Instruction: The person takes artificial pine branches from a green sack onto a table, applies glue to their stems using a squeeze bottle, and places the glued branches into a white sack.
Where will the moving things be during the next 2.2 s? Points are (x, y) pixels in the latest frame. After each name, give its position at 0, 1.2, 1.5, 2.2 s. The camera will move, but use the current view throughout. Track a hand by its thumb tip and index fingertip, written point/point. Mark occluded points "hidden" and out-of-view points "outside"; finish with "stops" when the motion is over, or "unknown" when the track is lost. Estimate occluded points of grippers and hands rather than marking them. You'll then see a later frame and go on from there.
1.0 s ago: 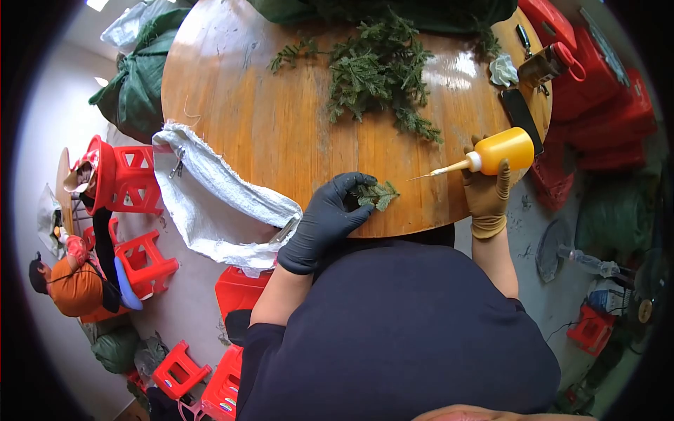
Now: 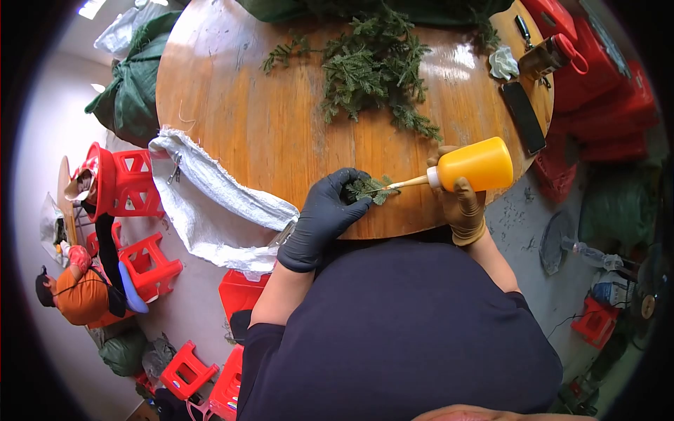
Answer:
yellow glue squeeze bottle: (473, 166) (486, 165) (492, 167) (507, 167)
small artificial pine branch: (369, 189) (371, 189) (371, 189) (240, 197)
left hand: (369, 201)/(366, 179) (369, 200)/(365, 180) (369, 199)/(366, 181) (251, 210)/(237, 195)
right hand: (460, 180)/(454, 148) (474, 177)/(468, 147) (480, 177)/(476, 149) (503, 173)/(497, 149)

